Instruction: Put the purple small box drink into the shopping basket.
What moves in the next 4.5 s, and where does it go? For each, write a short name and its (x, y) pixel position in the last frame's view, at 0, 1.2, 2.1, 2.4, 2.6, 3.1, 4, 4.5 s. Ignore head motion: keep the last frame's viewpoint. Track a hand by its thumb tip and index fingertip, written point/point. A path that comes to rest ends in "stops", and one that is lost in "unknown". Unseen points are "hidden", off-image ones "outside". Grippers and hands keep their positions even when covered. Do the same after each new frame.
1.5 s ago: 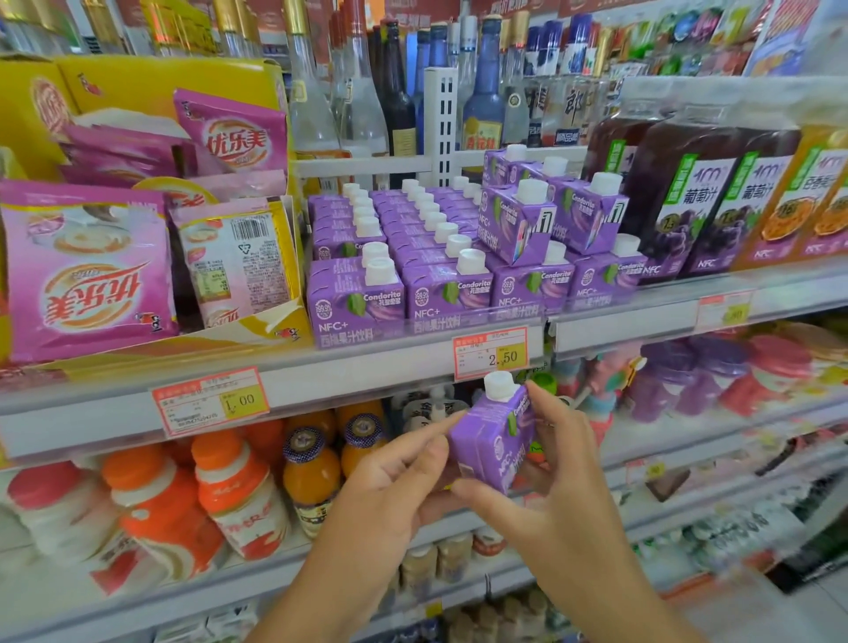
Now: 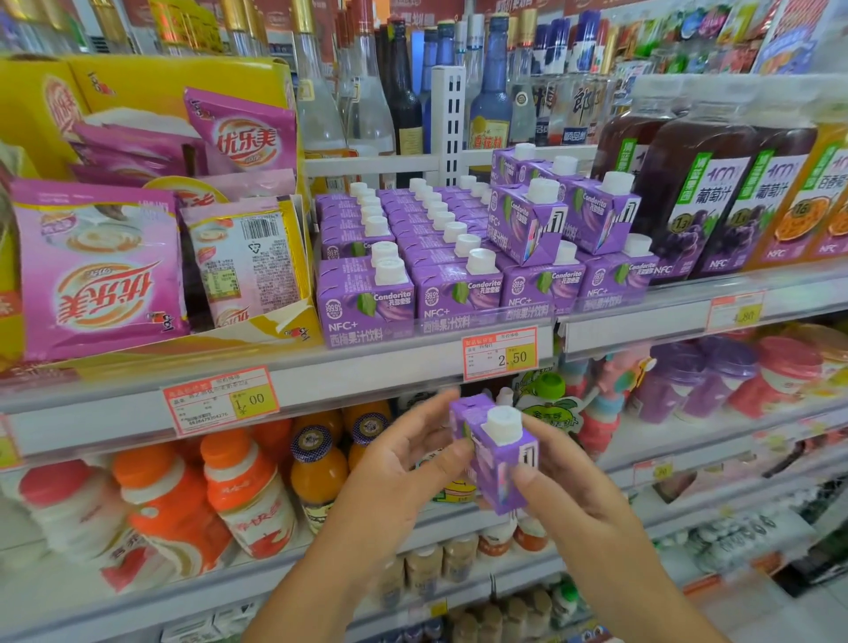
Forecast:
small purple juice carton with white cap: (493, 451) (371, 173) (352, 250) stops
small purple juice carton with white cap: (350, 241) (350, 241) (350, 241) (351, 220) (365, 154) (446, 418) (489, 449) (479, 467)
left hand: (483, 441)/(476, 396) (296, 290)/(293, 240) (286, 320)/(297, 302) (289, 323)/(299, 304) (288, 314)/(285, 269) (434, 431)/(430, 389) (455, 465)/(473, 432) (462, 479)/(453, 425)
right hand: (507, 476)/(487, 416) (416, 165)/(399, 132) (371, 212)/(360, 211) (371, 199)/(359, 197) (397, 116)/(390, 122) (478, 417)/(464, 363) (460, 500)/(500, 402) (504, 486)/(500, 430)

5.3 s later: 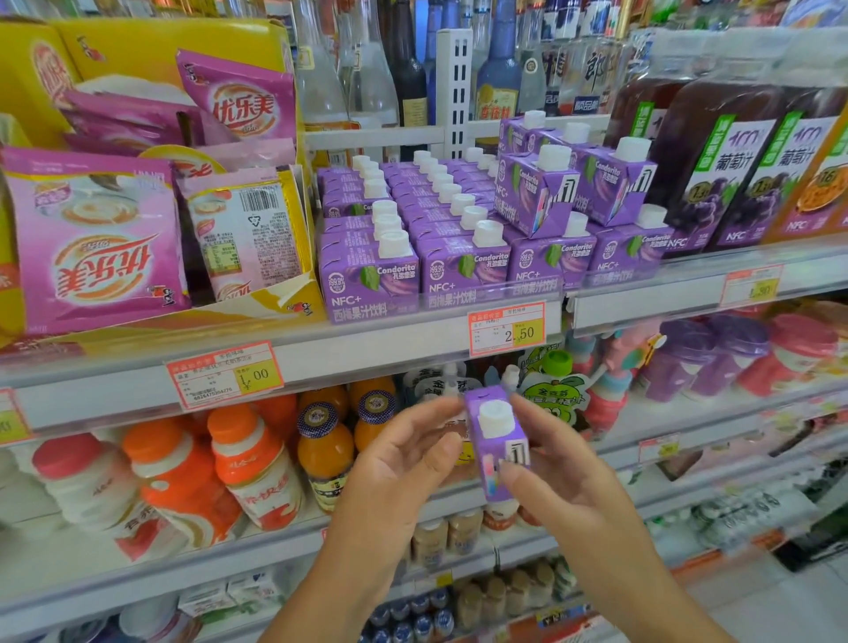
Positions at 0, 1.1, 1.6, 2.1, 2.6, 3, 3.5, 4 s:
small purple juice carton with white cap: (496, 441) (447, 385) (345, 152) (349, 194) (347, 205) stops
small purple juice carton with white cap: (348, 203) (348, 203) (348, 203) (348, 203) (348, 203) (348, 165) (457, 341) (483, 403)
left hand: (470, 434)/(469, 400) (430, 408)/(416, 332) (294, 302)/(299, 276) (288, 299)/(295, 275) (292, 299)/(294, 272) (298, 310)/(298, 277) (432, 341)/(418, 305) (451, 422)/(458, 388)
right hand: (486, 469)/(500, 398) (504, 390)/(466, 349) (371, 119)/(354, 106) (366, 172)/(356, 166) (372, 173)/(351, 176) (364, 133)/(353, 130) (487, 294)/(453, 291) (514, 421)/(512, 368)

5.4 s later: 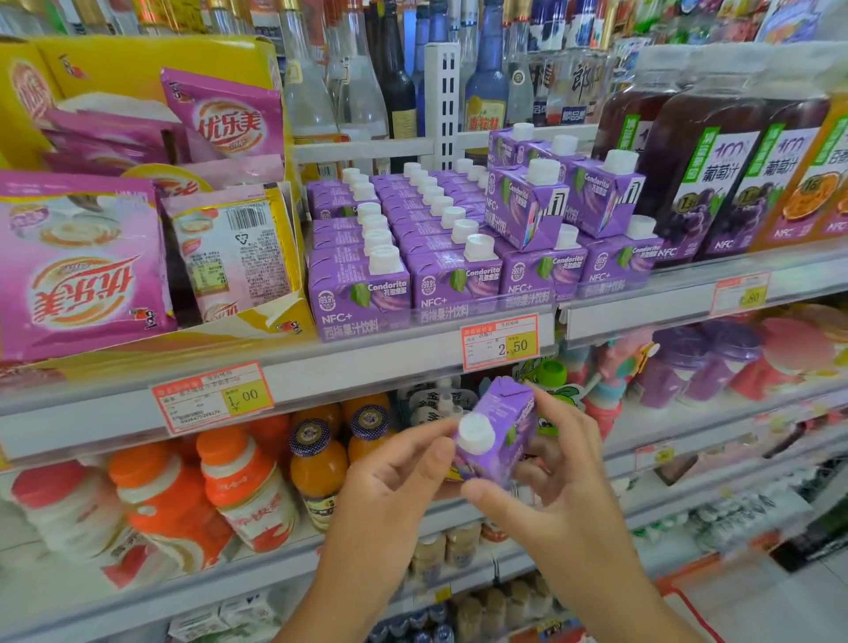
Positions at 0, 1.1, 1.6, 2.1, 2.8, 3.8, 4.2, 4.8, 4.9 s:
small purple juice carton with white cap: (496, 430) (441, 373) (334, 157) (338, 195) (337, 217) stops
small purple juice carton with white cap: (337, 204) (337, 204) (337, 204) (337, 204) (337, 204) (459, 381) (512, 446) (590, 475) (607, 475)
left hand: (455, 451)/(475, 423) (417, 396)/(405, 318) (271, 317)/(276, 293) (262, 322)/(267, 300) (263, 317)/(267, 300) (409, 410)/(429, 364) (486, 481)/(487, 426) (564, 513)/(577, 463) (584, 513)/(594, 467)
right hand: (464, 500)/(506, 385) (488, 392)/(465, 332) (361, 148)/(346, 125) (358, 185)/(346, 171) (364, 191)/(356, 189) (495, 404)/(481, 332) (567, 486)/(555, 397) (582, 579)/(608, 450) (598, 556)/(629, 458)

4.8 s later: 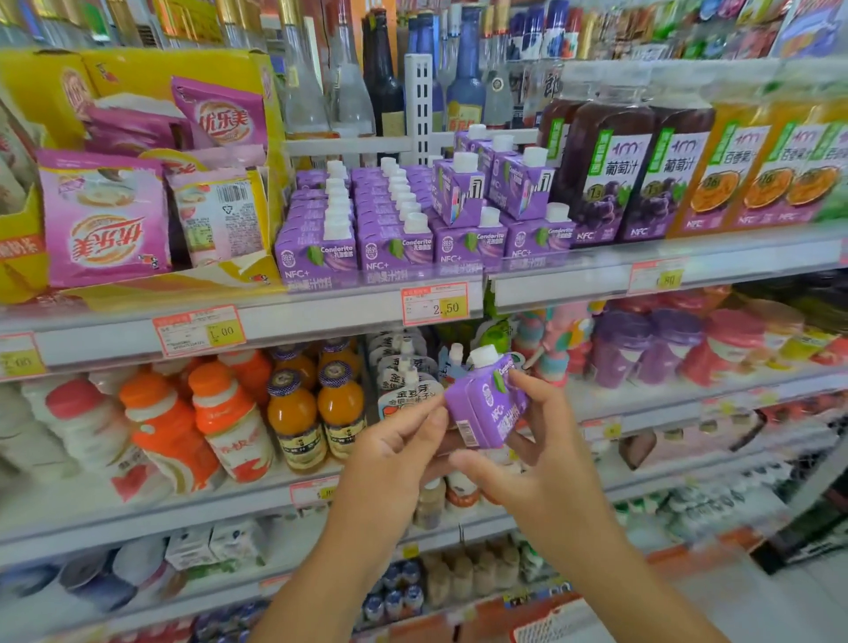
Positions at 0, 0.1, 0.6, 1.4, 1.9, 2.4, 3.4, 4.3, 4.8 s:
small purple juice carton with white cap: (486, 403) (499, 403) (507, 433) (535, 439) (524, 468) (466, 424) (312, 149) (311, 184) (311, 184)
small purple juice carton with white cap: (313, 191) (313, 191) (313, 191) (313, 191) (313, 191) (313, 191) (313, 191) (313, 191) (307, 151)
left hand: (447, 417)/(472, 389) (462, 418)/(482, 391) (499, 440)/(492, 398) (493, 443)/(510, 417) (511, 469)/(512, 412) (440, 433)/(441, 385) (209, 263)/(228, 261) (208, 272)/(226, 264) (203, 270)/(222, 263)
right hand: (453, 462)/(493, 378) (467, 446)/(506, 383) (517, 448)/(526, 405) (535, 474)/(563, 398) (533, 513)/(516, 445) (500, 433)/(486, 382) (326, 140)/(324, 136) (350, 164)/(329, 161) (339, 130)/(324, 128)

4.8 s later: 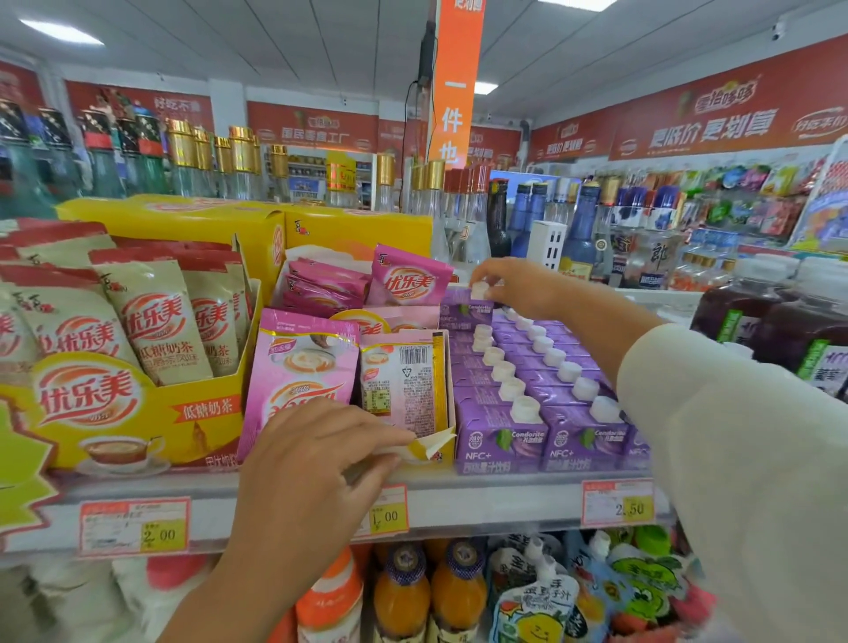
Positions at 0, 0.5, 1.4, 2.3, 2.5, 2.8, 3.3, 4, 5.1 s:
small purple juice carton with white cap: (465, 308) (582, 430) (602, 617) (582, 629) (582, 629) (596, 618) (599, 631) (571, 461) (457, 322)
left hand: (402, 455)/(411, 442) (478, 474)/(461, 398) (561, 618)/(582, 577) (548, 624)/(538, 564) (540, 633)/(540, 567) (553, 639)/(561, 595) (566, 640)/(565, 577) (554, 492)/(548, 413) (396, 434)/(395, 415)
right hand: (491, 289)/(472, 282) (623, 377)/(589, 367) (577, 634)/(630, 608) outside/(605, 580) outside/(608, 570) outside/(617, 558) (621, 633)/(599, 581) (614, 478)/(591, 436) (474, 310)/(466, 307)

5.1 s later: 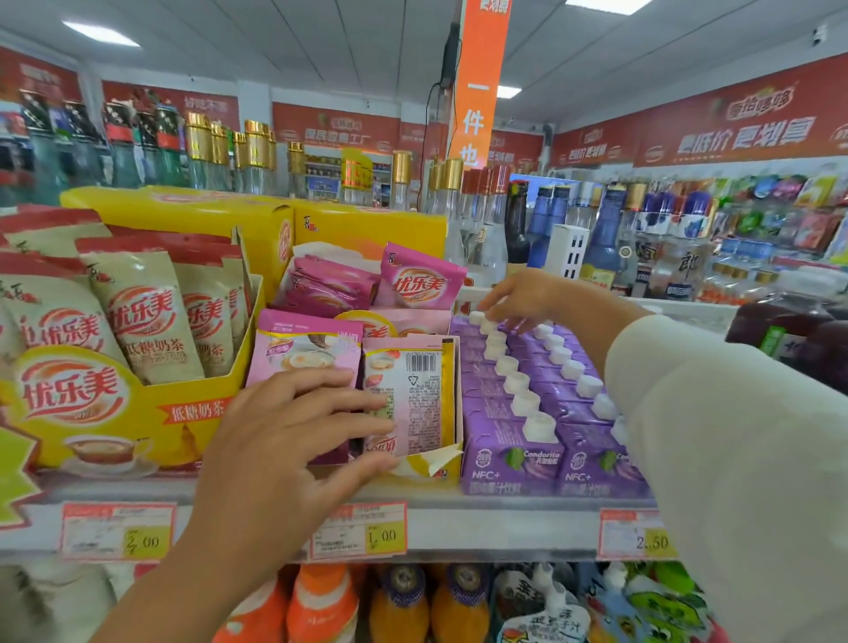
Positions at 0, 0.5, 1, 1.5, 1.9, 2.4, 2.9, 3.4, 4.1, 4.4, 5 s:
small purple juice carton with white cap: (464, 328) (464, 328) (466, 310) (581, 334) (603, 604) outside outside outside outside outside (596, 622)
left hand: (396, 449)/(397, 426) (397, 453)/(398, 433) (397, 450)/(398, 433) (468, 452)/(466, 378) (578, 598)/(556, 502) outside/(590, 613) outside/(594, 611) outside/(549, 593) outside/(571, 604) outside/(549, 603) (573, 636)/(567, 540)
right hand: (487, 316)/(480, 312) (471, 316)/(469, 311) (472, 303)/(466, 297) (616, 268)/(597, 277) (648, 628)/(634, 533) outside outside outside outside outside (664, 638)/(614, 559)

